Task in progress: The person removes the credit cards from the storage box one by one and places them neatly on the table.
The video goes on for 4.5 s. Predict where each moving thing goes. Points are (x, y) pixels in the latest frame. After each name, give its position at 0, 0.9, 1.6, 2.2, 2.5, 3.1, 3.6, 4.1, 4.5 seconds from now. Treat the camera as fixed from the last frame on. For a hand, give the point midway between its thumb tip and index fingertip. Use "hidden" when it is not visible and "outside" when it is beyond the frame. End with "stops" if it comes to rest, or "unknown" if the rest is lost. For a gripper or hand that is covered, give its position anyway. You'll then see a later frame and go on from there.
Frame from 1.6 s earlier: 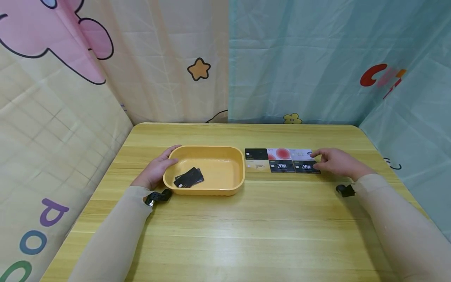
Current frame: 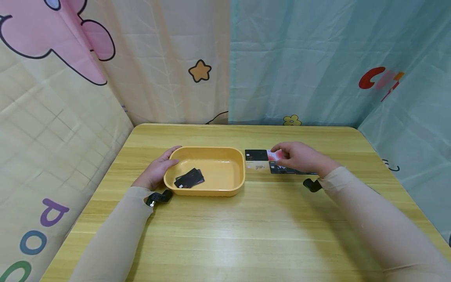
right hand: (273, 159) (261, 159) (250, 160) (234, 158) (225, 158) (206, 160) (194, 163) (189, 177) (191, 181)

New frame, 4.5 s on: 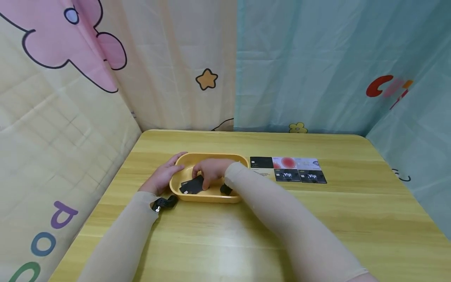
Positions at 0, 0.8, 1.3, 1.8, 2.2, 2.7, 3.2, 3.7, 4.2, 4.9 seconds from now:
plain black credit card: (193, 185) (192, 185) (192, 185) (191, 184) (191, 183) (198, 172) (223, 158) (264, 167) (273, 185) (265, 190)
right hand: (197, 186) (197, 186) (197, 184) (196, 182) (195, 179) (202, 169) (230, 156) (270, 166) (280, 184) (271, 192)

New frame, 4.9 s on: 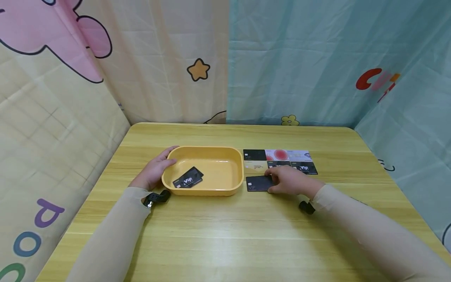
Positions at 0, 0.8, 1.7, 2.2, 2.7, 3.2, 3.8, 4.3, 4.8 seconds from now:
right hand: (265, 185) (265, 185) (265, 184) (264, 184) (266, 176) (255, 151) (218, 146) (194, 155) (185, 166)

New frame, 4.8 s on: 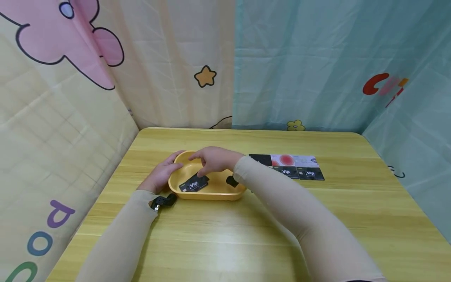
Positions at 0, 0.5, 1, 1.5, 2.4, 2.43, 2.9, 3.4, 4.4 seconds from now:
black VIP credit card: (193, 184) (193, 184) (193, 184) (192, 184) (192, 184) (192, 184) (193, 183) (197, 174) (270, 158)
right hand: (191, 169) (193, 180) (197, 184) (197, 184) (197, 183) (197, 183) (197, 182) (200, 172) (276, 159)

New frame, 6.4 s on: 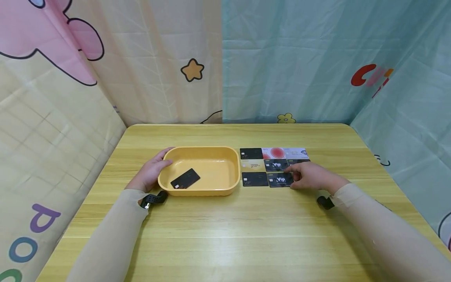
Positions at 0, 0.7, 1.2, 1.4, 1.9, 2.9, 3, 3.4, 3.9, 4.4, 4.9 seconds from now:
right hand: (286, 181) (285, 181) (276, 164) (257, 153) (208, 155) (183, 175) (185, 177) (190, 181) stops

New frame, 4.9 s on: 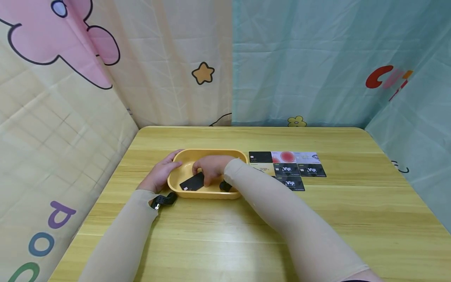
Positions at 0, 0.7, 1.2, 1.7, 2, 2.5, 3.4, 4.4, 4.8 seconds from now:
plain black credit card: (194, 182) (193, 181) (193, 174) (204, 165) (221, 156) (267, 155) (318, 178) (318, 183) (317, 183)
right hand: (198, 183) (198, 181) (197, 173) (209, 163) (225, 155) (272, 155) (324, 181) (323, 184) (324, 185)

